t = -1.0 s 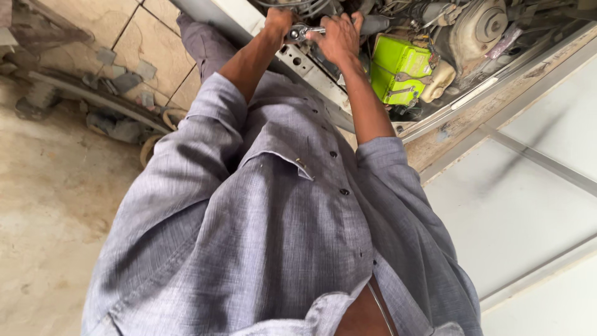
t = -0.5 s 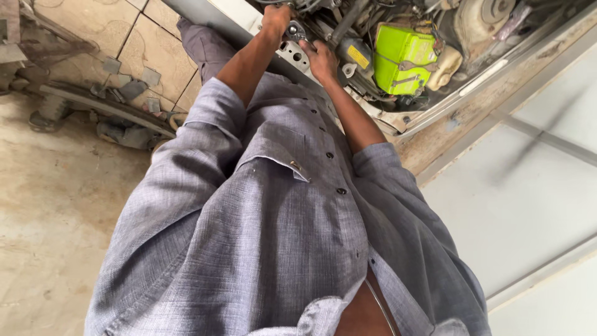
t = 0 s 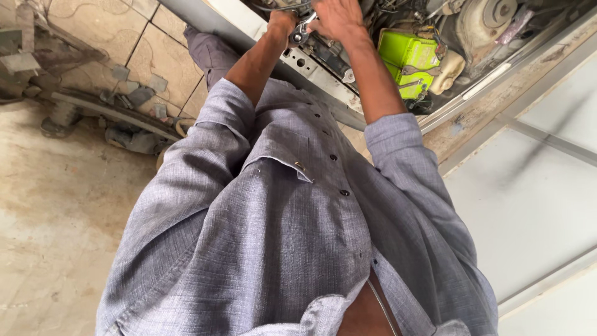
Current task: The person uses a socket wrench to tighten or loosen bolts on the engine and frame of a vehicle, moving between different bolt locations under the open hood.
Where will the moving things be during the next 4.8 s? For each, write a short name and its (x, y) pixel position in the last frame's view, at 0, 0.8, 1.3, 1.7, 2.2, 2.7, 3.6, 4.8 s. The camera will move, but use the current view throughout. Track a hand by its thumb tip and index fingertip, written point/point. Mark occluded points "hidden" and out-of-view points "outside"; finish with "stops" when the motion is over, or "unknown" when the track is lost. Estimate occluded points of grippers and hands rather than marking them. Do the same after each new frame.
chrome ratchet socket wrench: (305, 28) (305, 42) (303, 25) (304, 30) (307, 36) (306, 18) (295, 72) (296, 93)
left hand: (306, 13)/(305, 16) (295, 11)/(295, 14) (299, 13)/(296, 19) (297, 4)/(305, 5) (301, 8)/(307, 16) outside/(305, 1) (285, 66)/(282, 53) (281, 95)/(283, 84)
right hand: (307, 29)/(320, 10) (298, 40)/(313, 47) (304, 30)/(317, 8) (302, 35)/(320, 21) (303, 40)/(322, 37) unknown

